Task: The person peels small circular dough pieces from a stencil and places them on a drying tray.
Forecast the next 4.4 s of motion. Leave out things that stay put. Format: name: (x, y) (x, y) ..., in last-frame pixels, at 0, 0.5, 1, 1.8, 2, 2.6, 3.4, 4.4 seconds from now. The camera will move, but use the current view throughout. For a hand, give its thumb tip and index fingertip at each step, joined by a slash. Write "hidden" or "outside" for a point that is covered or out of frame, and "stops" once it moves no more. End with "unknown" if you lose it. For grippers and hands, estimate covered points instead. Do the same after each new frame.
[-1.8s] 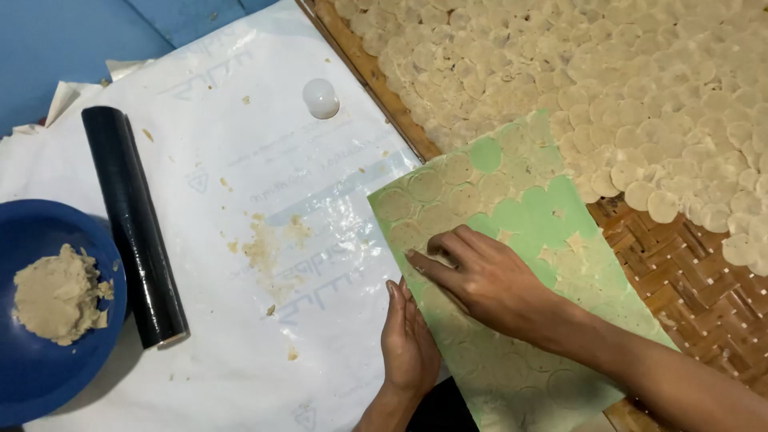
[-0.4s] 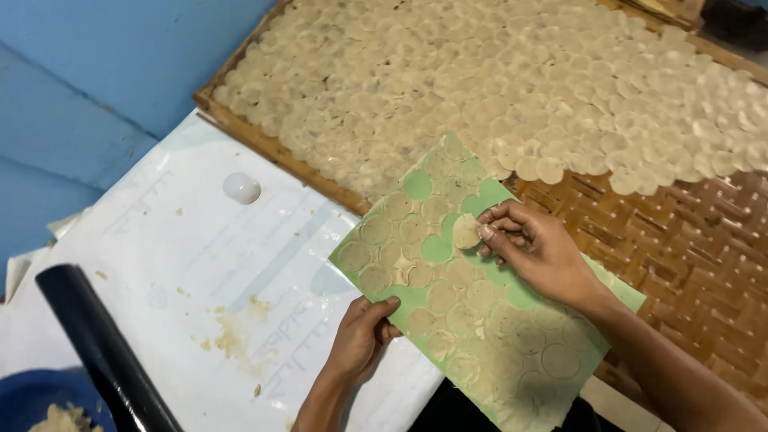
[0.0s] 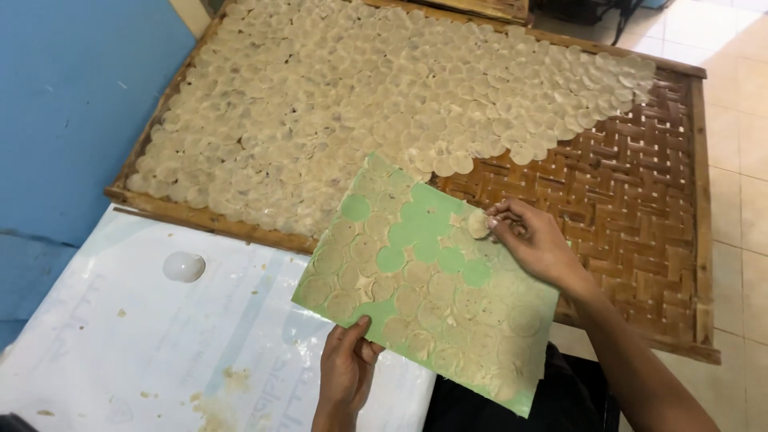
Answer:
green stencil sheet with dough circles: (426, 282) (422, 283) (415, 254) (415, 261) (420, 271) (446, 284) (444, 278) (443, 275)
round dough piece: (479, 224) (479, 167) (480, 163) (483, 156) (483, 156) hidden hidden hidden
round dough piece: hidden hidden hidden (401, 318) (412, 289) (504, 170) (505, 169) (492, 170)
left hand: (362, 319)/(372, 320) (349, 318)/(361, 306) (370, 316)/(373, 294) (366, 331)/(366, 307) (372, 333)/(366, 308) (392, 339)/(383, 313) (391, 337)/(390, 309) (390, 332)/(396, 313)
right hand: (491, 223)/(488, 217) (486, 161)/(489, 155) (478, 208)/(479, 195) (413, 321)/(407, 309) (427, 298)/(420, 286) (505, 167)/(505, 157) (510, 177)/(509, 169) (434, 218)/(435, 206)

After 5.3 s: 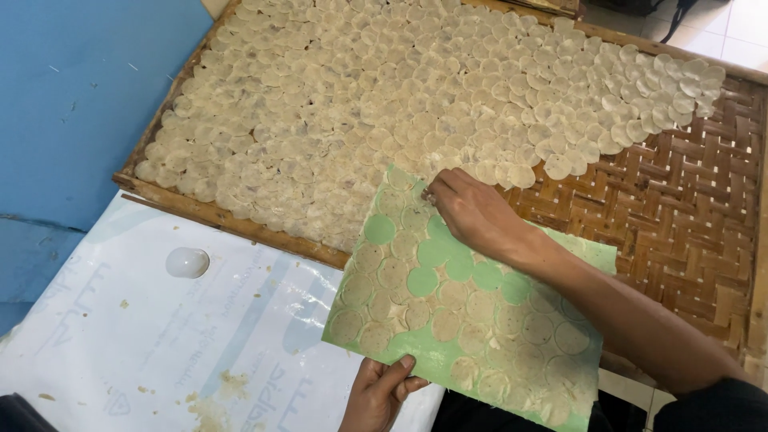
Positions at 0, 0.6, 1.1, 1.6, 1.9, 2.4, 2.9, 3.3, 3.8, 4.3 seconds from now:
green stencil sheet with dough circles: (468, 300) (469, 298) (495, 303) (515, 307) (527, 294) (538, 262) (542, 267) (549, 270) (561, 275) (558, 274)
round dough piece: (421, 198) (429, 192) (482, 192) (637, 193) (655, 157) (648, 151) (654, 153) (654, 149) (681, 140) (681, 140)
round dough piece: hidden hidden hidden (530, 191) (530, 191) (530, 191) (530, 191) (530, 191) (530, 191) (555, 200)
right hand: (433, 203)/(433, 194) (437, 196)/(443, 190) (501, 199)/(504, 187) (654, 190)/(654, 182) (669, 154)/(675, 150) (665, 153)/(661, 147) (665, 145)/(672, 136) (671, 139)/(673, 136) (546, 205)/(527, 183) (560, 206)/(563, 195)

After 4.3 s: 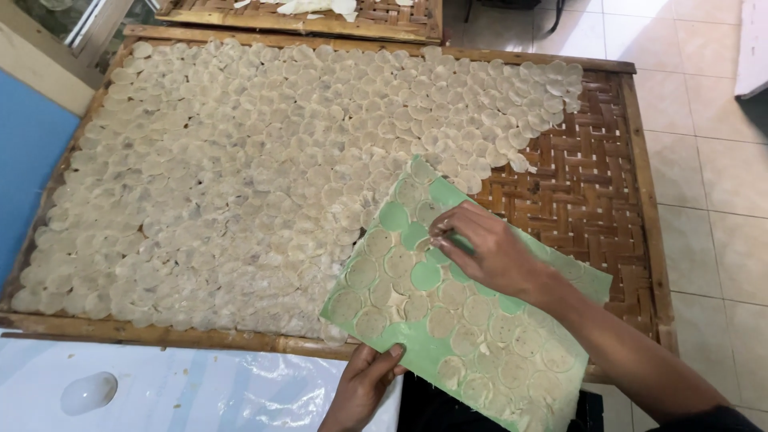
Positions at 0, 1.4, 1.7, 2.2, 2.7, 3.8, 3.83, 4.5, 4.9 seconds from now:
round dough piece: (427, 242) (504, 173) stops
round dough piece: (398, 262) (398, 262) (398, 262) (398, 262) (398, 262) (485, 209) (487, 209) (506, 172) hidden
left hand: (396, 346)/(401, 322) (406, 350)/(410, 349) (403, 349)/(410, 344) (402, 348)/(410, 341) (405, 348)/(415, 335) (399, 347)/(409, 332) (399, 346)/(409, 332) (398, 346)/(408, 330) (386, 371)/(387, 376)
right hand: (437, 245)/(436, 234) (421, 268)/(416, 253) (432, 273)/(431, 258) (461, 252)/(459, 238) (415, 266)/(418, 251) (496, 206)/(499, 198) (496, 205)/(500, 197) (506, 186)/(509, 168) (417, 344)/(375, 289)

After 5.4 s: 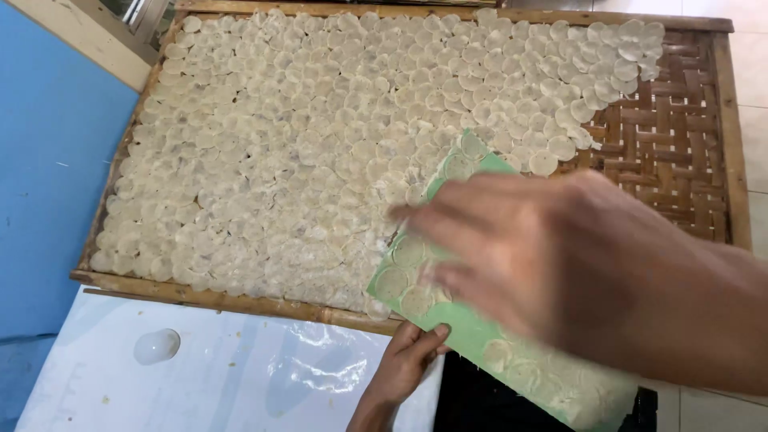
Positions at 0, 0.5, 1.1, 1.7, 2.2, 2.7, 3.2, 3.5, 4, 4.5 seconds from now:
green stencil sheet with dough circles: (510, 294) (519, 285) (516, 285) (518, 283) (505, 283) (499, 281) (509, 281) stops
round dough piece: (428, 222) (428, 222) (428, 222) (425, 226) (554, 176) (604, 123) (595, 125) stops
left hand: (443, 328)/(450, 311) (444, 328)/(450, 314) (442, 328)/(452, 314) (442, 328)/(450, 313) (431, 324)/(436, 303) (423, 321)/(427, 306) (432, 323)/(439, 303) (436, 327)/(441, 307) (436, 329)/(441, 311) (437, 331)/(441, 313)
right hand: (446, 275)/(420, 224) (450, 231)/(449, 220) (453, 229)/(448, 206) (441, 227)/(442, 216) (569, 171)/(567, 161) (603, 116)/(607, 109) (548, 162)/(546, 143) (492, 198)/(473, 185) (497, 233)/(493, 222) (493, 201)/(487, 188)

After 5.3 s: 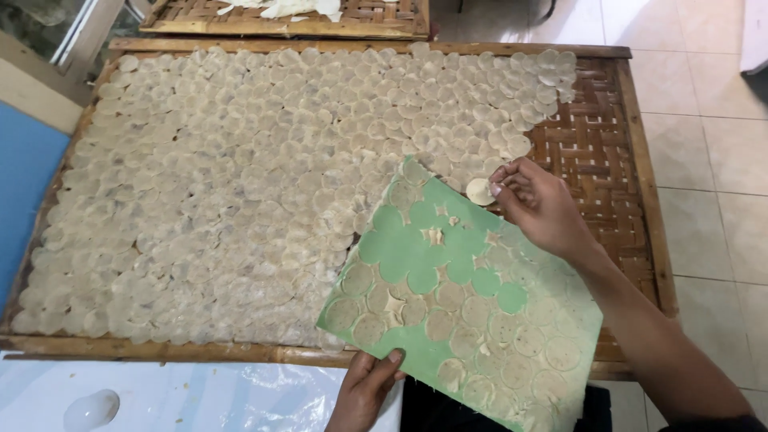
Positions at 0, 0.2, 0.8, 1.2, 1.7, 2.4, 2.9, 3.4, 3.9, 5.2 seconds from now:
green stencil sheet with dough circles: (460, 302) (458, 300) (458, 299) (459, 300) (467, 301) (469, 301) (461, 303) (459, 301) (455, 298) (463, 275)
round dough piece: (481, 192) (516, 171) (533, 138) (531, 139) (531, 139) (531, 139) (531, 139) (531, 139) hidden hidden
round dough piece: (403, 193) (403, 193) (403, 193) (403, 193) (400, 199) (418, 202) (483, 203) (509, 200) (539, 131) (551, 125)
left hand: (395, 353)/(401, 336) (388, 350)/(394, 333) (391, 351)/(395, 333) (393, 352)/(399, 331) (397, 353)/(404, 334) (399, 354)/(406, 333) (396, 354)/(402, 332) (395, 350)/(402, 332) (387, 349)/(389, 333) (381, 312)/(388, 298)
right hand: (495, 190)/(495, 183) (526, 169)/(528, 166) (542, 137)/(543, 126) (476, 186)/(464, 170) (418, 212)/(405, 191) (432, 202)/(428, 191) (503, 204)/(496, 196) (522, 202)/(524, 197) (550, 128)/(552, 124) (467, 184)/(449, 173)

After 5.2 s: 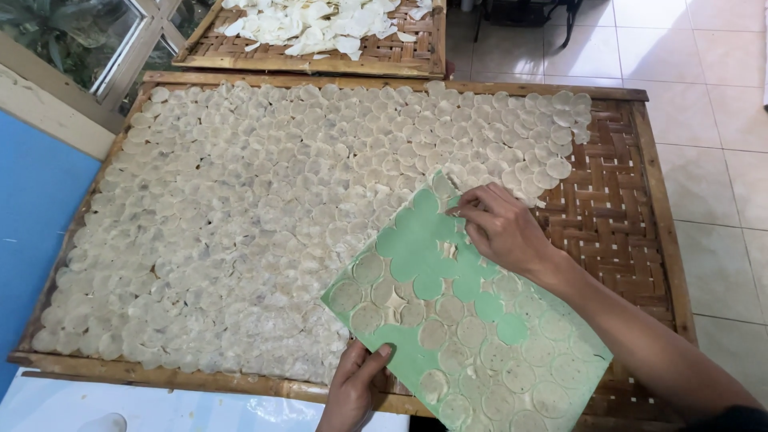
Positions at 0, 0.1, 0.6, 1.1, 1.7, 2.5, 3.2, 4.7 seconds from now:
round dough piece: (444, 185) (444, 185) (444, 185) (444, 185) (444, 185) (444, 185) (445, 184) (503, 182)
right hand: (471, 222)/(453, 211) (473, 221)/(462, 214) (467, 199)/(468, 191) (452, 209)/(459, 202) (471, 233)/(475, 226) (475, 259)/(455, 239) (452, 199)/(453, 188) (503, 176)/(506, 171)

